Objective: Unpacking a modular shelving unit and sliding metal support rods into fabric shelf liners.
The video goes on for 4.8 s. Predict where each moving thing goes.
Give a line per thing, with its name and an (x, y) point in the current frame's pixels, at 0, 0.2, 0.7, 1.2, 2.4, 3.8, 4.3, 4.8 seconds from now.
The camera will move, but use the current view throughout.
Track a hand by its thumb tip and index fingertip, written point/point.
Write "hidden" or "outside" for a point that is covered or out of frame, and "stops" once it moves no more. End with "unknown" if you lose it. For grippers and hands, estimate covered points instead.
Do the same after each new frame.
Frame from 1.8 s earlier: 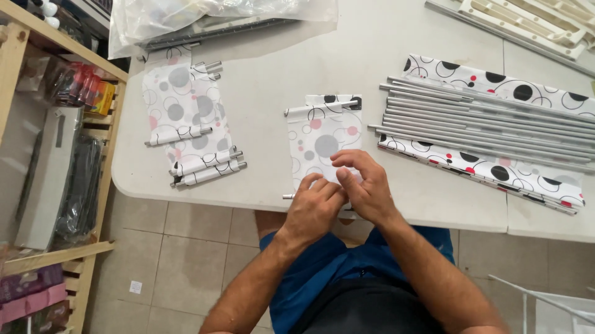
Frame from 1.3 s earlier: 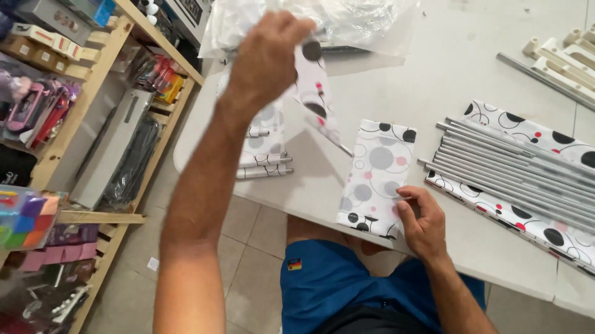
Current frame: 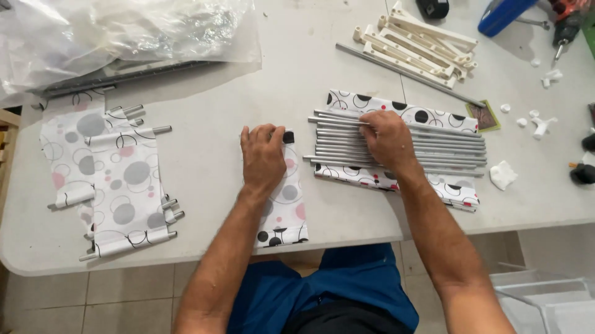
short silver metal rod: hidden hidden hidden (328, 135) (297, 163) stops
short silver metal rod: hidden hidden (342, 124) (330, 131) (303, 155) stops
left hand: (277, 143)/(283, 131) (276, 142)/(283, 132) (278, 142)/(284, 141) (278, 141)/(277, 144) stops
right hand: (360, 129)/(358, 124) (355, 125)/(351, 121) (355, 129)/(352, 124) (339, 147)/(338, 147) (309, 174)/(303, 172) stops

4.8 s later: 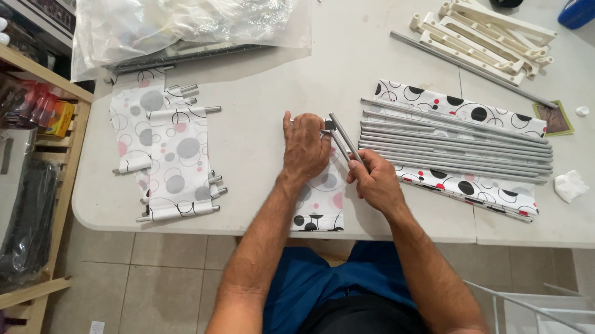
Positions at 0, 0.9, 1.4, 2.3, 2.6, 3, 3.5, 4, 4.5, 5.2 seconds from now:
circle-patterned fabric liner: (322, 181) (322, 181) (321, 181) (331, 181) (339, 196) (345, 205) (347, 213) (344, 208) (344, 199) (318, 190)
short silver metal rod: (342, 151) (343, 152) (350, 146) (355, 147) (355, 153) (361, 156) (364, 163) (368, 164) (344, 158) (313, 135)
short silver metal rod: (348, 142) (348, 143) (352, 140) (360, 146) (357, 162) (363, 162) (368, 175) (369, 178) (416, 130) (397, 136)
left hand: (326, 133)/(323, 132) (324, 132)/(323, 133) (331, 132)/(327, 135) (328, 133)/(332, 130) (332, 147)/(339, 142) (340, 156)/(348, 147) (347, 166)/(361, 140) (361, 171)/(380, 146) (339, 161)/(340, 155) (325, 139)/(331, 138)
right hand: (353, 161)/(346, 160) (355, 160)/(348, 160) (363, 156)/(357, 156) (367, 160)/(363, 151) (374, 160)/(370, 153) (387, 156)/(381, 154) (399, 157)/(392, 161) (384, 163)/(382, 166) (425, 145)/(420, 142) (386, 149)/(374, 141)

